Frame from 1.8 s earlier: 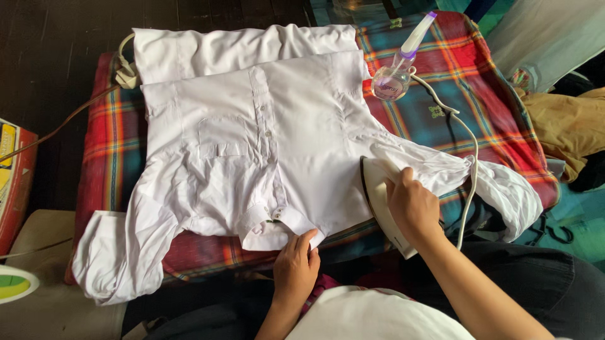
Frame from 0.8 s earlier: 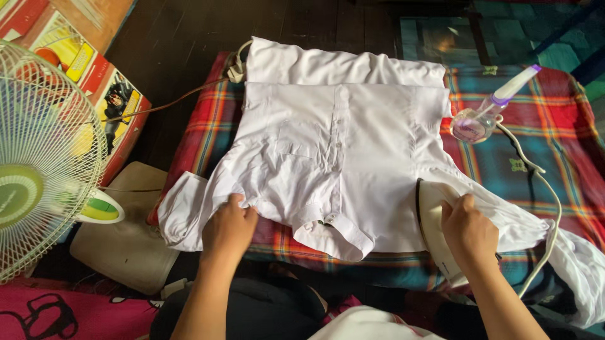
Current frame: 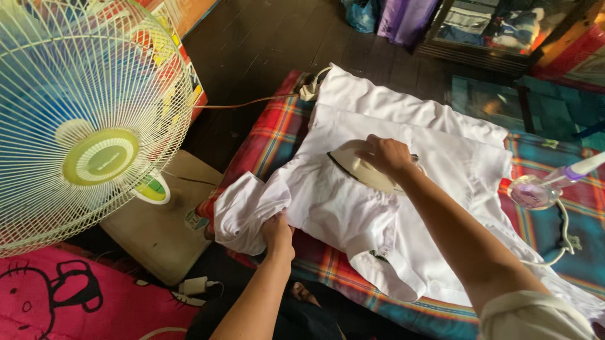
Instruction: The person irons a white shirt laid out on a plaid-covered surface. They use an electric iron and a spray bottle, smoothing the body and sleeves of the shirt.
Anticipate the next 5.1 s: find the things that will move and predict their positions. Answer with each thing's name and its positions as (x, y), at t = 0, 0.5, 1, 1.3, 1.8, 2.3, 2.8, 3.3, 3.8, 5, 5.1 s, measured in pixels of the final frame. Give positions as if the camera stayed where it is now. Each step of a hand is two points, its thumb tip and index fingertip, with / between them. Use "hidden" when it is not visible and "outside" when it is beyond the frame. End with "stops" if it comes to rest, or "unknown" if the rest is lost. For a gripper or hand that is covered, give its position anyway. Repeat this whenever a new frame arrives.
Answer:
white electric iron: (369, 166) (355, 191) (358, 168) (350, 198) (353, 204) (347, 219) (340, 222) (345, 218) (361, 167) (343, 192) (341, 193)
white long-sleeved shirt: (402, 179) (394, 168) (407, 170) (399, 168) (406, 177) (404, 180) (404, 178) (405, 175) (413, 173) (405, 170) (402, 168)
left hand: (281, 210)/(285, 208) (274, 214)/(279, 210) (272, 213)/(275, 210) (271, 213)/(275, 210) (269, 214)/(271, 214) (266, 215)/(268, 213) (270, 212)/(263, 203) (272, 214)/(262, 204) (271, 212)/(261, 203) (288, 220)/(288, 219) (286, 223)/(286, 220)
right hand: (358, 154)/(369, 147) (346, 187)/(359, 175) (344, 159)/(358, 150) (339, 196)/(350, 178) (341, 208)/(352, 189) (335, 224)/(348, 205) (325, 224)/(340, 205) (334, 217)/(348, 201) (345, 158)/(359, 148) (332, 200)/(337, 177) (331, 201)/(337, 178)

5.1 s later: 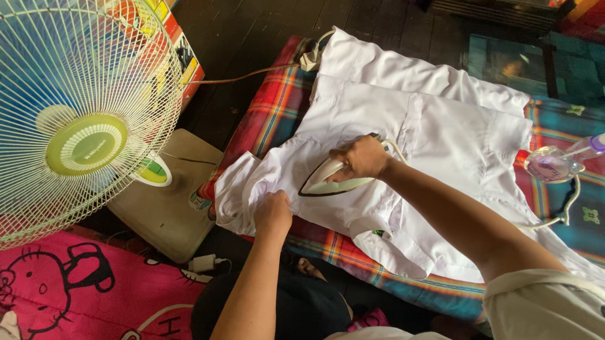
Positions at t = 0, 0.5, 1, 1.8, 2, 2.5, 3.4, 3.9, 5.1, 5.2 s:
white electric iron: (340, 174) (355, 194) (357, 196) (358, 177) (354, 178) (352, 200) (332, 227) outside outside outside
white long-sleeved shirt: (406, 146) (411, 153) (407, 151) (418, 158) (417, 155) (415, 161) (397, 168) (382, 168) (330, 150) (329, 150)
left hand: (285, 206)/(285, 203) (286, 207)/(285, 210) (283, 212)/(284, 213) (373, 262)/(367, 242) (387, 279)/(382, 250) (382, 269)/(372, 241) (377, 292)/(367, 253) (295, 225)/(289, 216) (193, 71)/(190, 82) (205, 85)/(200, 95)
right hand: (330, 182)/(337, 159) (344, 206)/(350, 179) (342, 197)/(351, 177) (345, 186)/(355, 166) (341, 189)/(350, 168) (341, 212)/(343, 187) (318, 243)/(315, 214) (548, 216)/(590, 204) (494, 203)/(488, 207) (439, 195)/(436, 208)

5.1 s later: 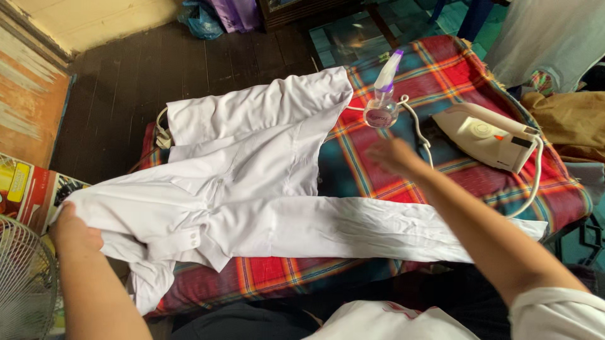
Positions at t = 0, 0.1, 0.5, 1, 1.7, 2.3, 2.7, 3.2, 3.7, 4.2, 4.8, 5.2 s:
white electric iron: (487, 136) (487, 136) (487, 136) (487, 136) (487, 136) (487, 136) (487, 136) (487, 136) (487, 136) (487, 136) (455, 152) (383, 200)
white long-sleeved shirt: (241, 179) (241, 179) (250, 176) (243, 161) (233, 152) (231, 154) (231, 150) (226, 153) (238, 156) (237, 157) (231, 161) (236, 163)
left hand: (67, 197)/(75, 204) (86, 200)/(93, 208) (83, 207)/(90, 209) (126, 201)/(102, 202) (197, 190)/(203, 196) (193, 193)/(173, 209) (278, 159)/(280, 155) (278, 157)/(276, 157) (325, 173)/(325, 157) (354, 228)/(355, 179) (319, 168)/(322, 166) (318, 169)/(314, 169)
right hand: (369, 153)/(371, 157) (330, 171)/(335, 181) (295, 149)/(300, 152) (314, 144)/(319, 128) (440, 203)/(461, 197) (446, 208)/(449, 195) (441, 197)/(446, 192) (449, 193)/(449, 190) (410, 203)/(415, 183) (411, 207)/(426, 166) (446, 144)/(468, 137) (371, 200)/(392, 184)

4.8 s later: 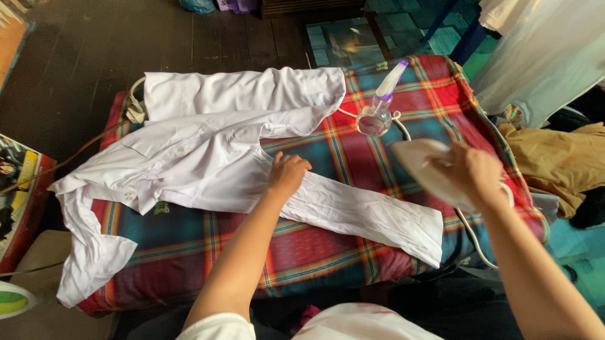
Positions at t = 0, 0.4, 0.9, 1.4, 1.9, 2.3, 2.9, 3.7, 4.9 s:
white electric iron: (441, 172) (368, 211) (327, 195) (285, 177) (281, 168) (303, 213) (271, 165) (276, 190) (250, 214)
white long-sleeved shirt: (213, 151) (218, 153) (217, 152) (202, 154) (196, 159) (216, 158) (214, 154) (212, 153) (216, 151)
left hand: (304, 170)/(308, 168) (304, 171)/(299, 170) (282, 163)/(277, 162) (250, 140)/(257, 138) (231, 145)/(236, 144) (250, 221)/(246, 220) (252, 205)/(259, 207) (248, 207)/(253, 208) (202, 195)/(198, 196)
right hand: (432, 163)/(453, 160) (355, 209)/(377, 196) (318, 194)/(340, 182) (271, 172)/(294, 164) (263, 162)/(285, 153) (293, 214)/(316, 201) (256, 156)/(280, 149) (266, 183)/(289, 174) (240, 211)/(263, 201)

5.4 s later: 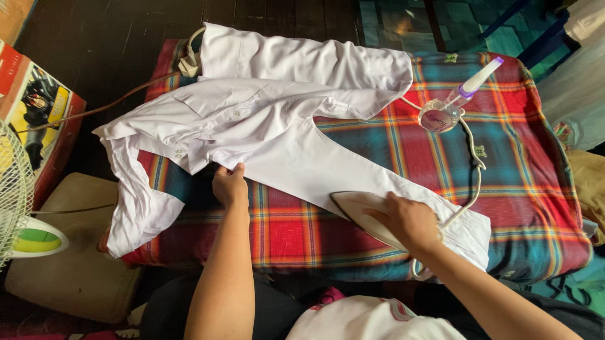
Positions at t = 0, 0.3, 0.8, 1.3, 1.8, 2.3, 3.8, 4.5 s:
white electric iron: (380, 216) (390, 211) (306, 169) (357, 208) (322, 156) (369, 214) (481, 232) (467, 220)
left hand: (241, 164)/(239, 164) (241, 162)/(238, 163) (242, 162)/(238, 163) (240, 162)/(237, 164) (241, 161)/(238, 164) (238, 161)/(234, 159) (229, 160)/(228, 161) (230, 159)/(229, 164)
right hand: (365, 211)/(392, 208) (378, 205)/(407, 203) (287, 161)/(313, 155) (345, 205)/(371, 199) (307, 148)/(331, 142) (356, 212)/(380, 205) (475, 237)/(495, 224) (458, 217)/(478, 203)

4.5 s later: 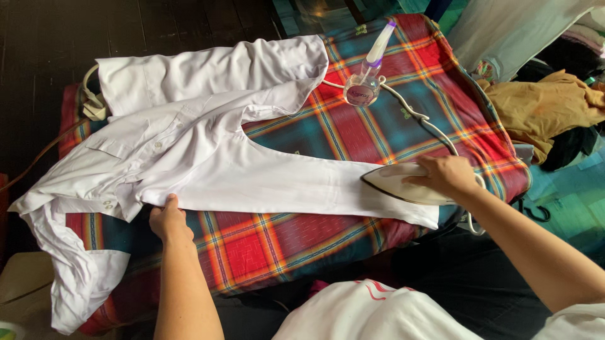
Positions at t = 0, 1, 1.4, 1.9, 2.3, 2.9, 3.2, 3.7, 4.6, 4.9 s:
white electric iron: (414, 183) (407, 182) (395, 218) (367, 175) (347, 211) (344, 204) (352, 202) (431, 172) (450, 140) (446, 140)
left hand: (172, 194)/(174, 199) (180, 194)/(172, 196) (178, 196)/(169, 198) (175, 197)/(164, 198) (176, 197)/(167, 198) (174, 198)/(165, 199) (173, 197)/(164, 198) (169, 196)/(157, 201) (121, 215)/(110, 208) (147, 208)/(109, 213)
right hand: (404, 183)/(420, 164) (393, 179)/(416, 167) (384, 225)/(408, 215) (351, 174)/(374, 162) (333, 214)/(356, 200) (328, 206)/(351, 194) (338, 204)/(360, 194) (416, 165)/(444, 158) (381, 232)/(376, 210) (439, 141)/(459, 117)

